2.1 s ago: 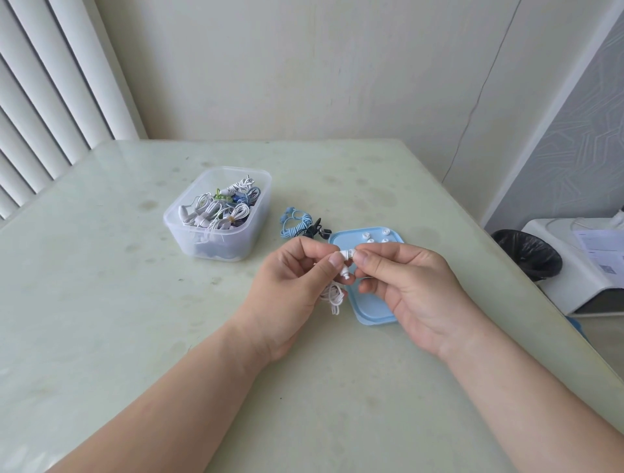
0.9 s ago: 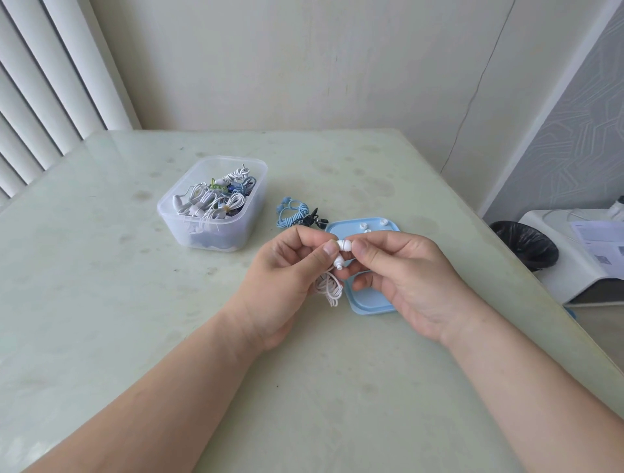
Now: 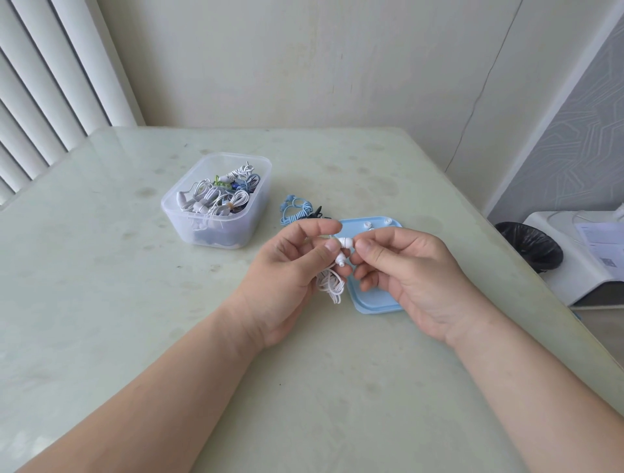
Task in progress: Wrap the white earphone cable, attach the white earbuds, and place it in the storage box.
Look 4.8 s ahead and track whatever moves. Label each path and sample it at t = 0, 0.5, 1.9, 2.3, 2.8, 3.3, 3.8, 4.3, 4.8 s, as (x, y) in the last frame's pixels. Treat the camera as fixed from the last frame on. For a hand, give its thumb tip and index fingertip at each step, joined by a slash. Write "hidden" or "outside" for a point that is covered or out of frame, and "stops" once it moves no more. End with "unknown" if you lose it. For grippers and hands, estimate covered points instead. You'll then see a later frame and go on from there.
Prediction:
white earphones: (332, 280) (331, 276) (336, 277) (336, 277) (334, 276) (334, 278) (332, 281) (347, 304) (344, 290)
white ear tip: (349, 243) (336, 232) (320, 243) (320, 242) (316, 242) (318, 240) (322, 241) (341, 250) (362, 259)
white ear tip: hidden (380, 240) (353, 235) (350, 237) (344, 238) (347, 239) (349, 242) stops
left hand: (335, 248)/(341, 236) (334, 251)/(335, 230) (337, 248)/(340, 245) (338, 247)/(340, 245) (336, 242)/(336, 245) (335, 246)/(338, 247) (339, 251)/(345, 251) (354, 266)/(360, 269) (345, 257)/(357, 248)
right hand: (359, 248)/(352, 248) (391, 244)/(389, 239) (360, 243)/(353, 237) (357, 245)/(350, 241) (350, 247)/(347, 238) (357, 242)/(354, 236) (354, 249)/(352, 239) (346, 255)/(342, 241) (364, 243)/(358, 236)

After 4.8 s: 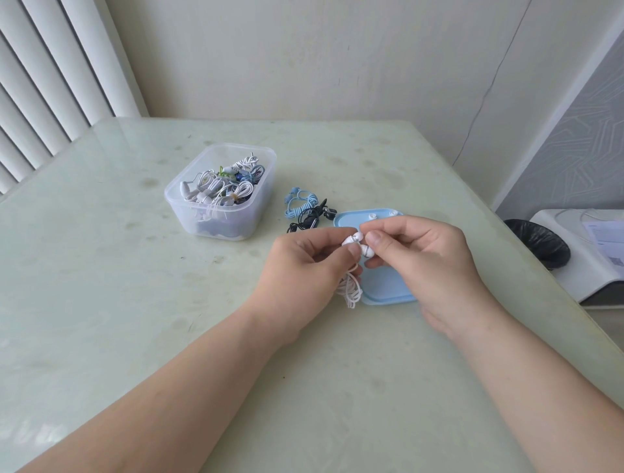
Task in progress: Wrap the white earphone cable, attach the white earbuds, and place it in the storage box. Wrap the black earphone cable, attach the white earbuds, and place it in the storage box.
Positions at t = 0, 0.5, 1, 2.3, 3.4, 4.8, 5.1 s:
white earphones: (350, 283) (350, 285) (341, 270) (237, 183) (221, 192) stops
black earphones: (311, 216) (311, 216) (311, 216) (311, 216) (330, 220) (290, 256) (285, 270)
white ear tip: (369, 252) (366, 256) (357, 242) hidden hidden hidden hidden
white ear tip: (359, 236) (358, 238) (342, 227) hidden hidden hidden hidden
left hand: (351, 249)/(364, 241) (347, 247)/(362, 245) (337, 236)/(342, 217) (224, 176)/(230, 183) (314, 230)/(323, 215) (306, 231)/(313, 220) (311, 234)/(312, 226)
right hand: (371, 235)/(365, 229) (366, 242)/(364, 240) (365, 247)/(361, 236) (302, 178)/(294, 175) (397, 223)/(397, 225) (336, 230)/(335, 225) (338, 236)/(335, 223)

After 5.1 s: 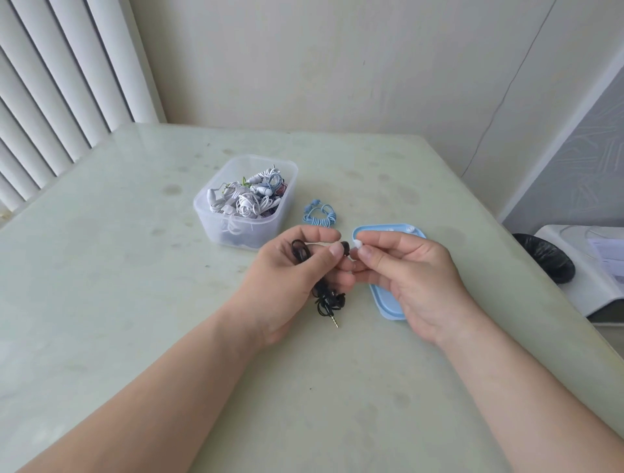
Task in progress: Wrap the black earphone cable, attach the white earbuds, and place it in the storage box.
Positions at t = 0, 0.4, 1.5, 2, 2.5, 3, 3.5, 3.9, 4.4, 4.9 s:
black earphones: (323, 289) (322, 289) (329, 291) (330, 293) (331, 296) (329, 292) (318, 287) (308, 291) (324, 294) (327, 296)
white ear tip: (357, 244) (354, 246) (353, 249) (352, 250) (350, 247) (340, 242) (317, 231) (318, 248) hidden hidden
left hand: (337, 251)/(337, 242) (330, 246)/(332, 244) (335, 251)/(342, 245) (335, 252)/(342, 244) (336, 250)/(339, 249) (330, 248)/(334, 242) (311, 242)/(326, 228) (315, 234)/(323, 238) (331, 248)/(336, 255) (332, 258)/(338, 245)
right hand: (362, 252)/(359, 239) (358, 252)/(354, 248) (359, 250)/(352, 249) (355, 252)/(349, 255) (355, 251)/(349, 253) (356, 259)/(342, 243) (345, 293)/(333, 286) (337, 300)/(336, 297) (362, 263)/(356, 249) (419, 239)/(413, 234)

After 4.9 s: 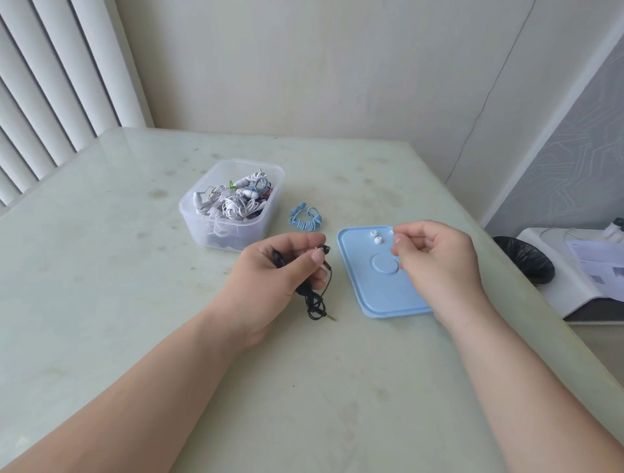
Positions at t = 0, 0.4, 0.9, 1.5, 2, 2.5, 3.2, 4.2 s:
black earphones: (310, 294) (308, 292) (306, 290) (310, 295) (311, 299) (309, 298) (308, 296) (296, 234)
white ear tip: (377, 240) (357, 243) (330, 248) (331, 250) (331, 257) (331, 252) (329, 251) (294, 220)
left hand: (315, 257)/(322, 245) (313, 254)/(321, 245) (312, 254)/(315, 242) (318, 259)/(323, 251) (324, 264)/(329, 256) (322, 262)/(323, 255) (318, 257)/(319, 251) (297, 245)/(292, 225)
right hand: (400, 238)/(394, 233) (381, 237)/(383, 248) (338, 254)/(332, 246) (340, 253)/(329, 247) (337, 260)/(329, 257) (338, 257)/(334, 252) (337, 249)/(326, 250) (307, 244)/(303, 221)

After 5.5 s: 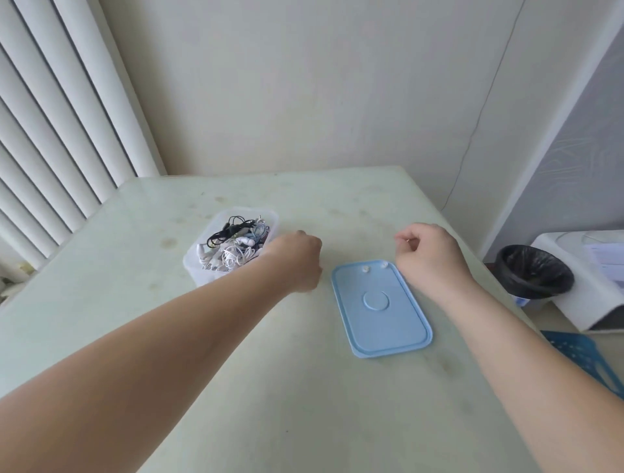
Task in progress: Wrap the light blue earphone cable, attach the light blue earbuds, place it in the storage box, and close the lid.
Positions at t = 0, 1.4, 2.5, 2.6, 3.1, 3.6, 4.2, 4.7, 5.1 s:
white ear tip: (384, 264) (334, 280) stops
left hand: (315, 261)/(307, 258) (310, 282)/(317, 276) (318, 288)/(319, 293) (318, 289)/(319, 294) (319, 290)/(319, 295) (318, 290)/(319, 295) (318, 292)/(319, 294) stops
right hand: (403, 246)/(392, 242) (335, 287)/(337, 279) (331, 293)/(329, 290) (331, 290)/(331, 289) (330, 289)/(332, 286) (330, 290)/(330, 288) (333, 288)/(330, 286) (336, 289)/(331, 281) (341, 282)/(333, 276)

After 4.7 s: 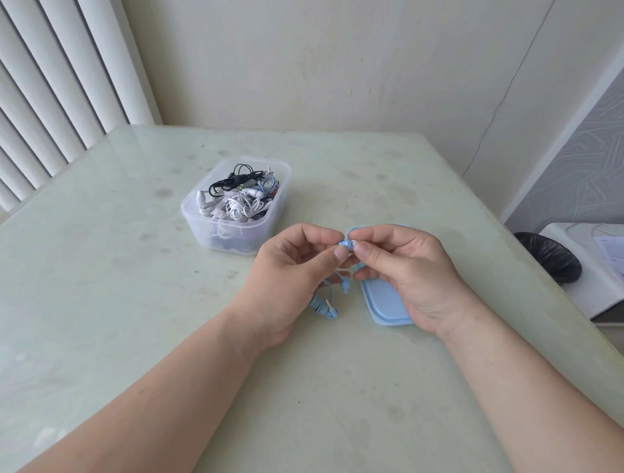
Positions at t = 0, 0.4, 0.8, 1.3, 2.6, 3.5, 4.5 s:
light blue earphones: (325, 298) (324, 298) (325, 301) (322, 298) (314, 281) (335, 286) (353, 294)
white ear tip: (354, 245) (352, 241) (348, 244) (338, 240) (307, 222) hidden hidden
white ear tip: hidden hidden hidden (384, 233) hidden hidden (360, 250)
left hand: (342, 254)/(339, 248) (339, 250)/(339, 249) (336, 252)/(353, 238) (331, 248)/(343, 240) (307, 231)/(313, 218) (340, 236)/(332, 250) (346, 261)/(349, 250)
right hand: (358, 249)/(353, 239) (364, 242)/(355, 235) (361, 238)/(364, 238) (387, 238)/(385, 239) (338, 269)/(339, 270) (362, 254)/(361, 252) (363, 259)/(361, 247)

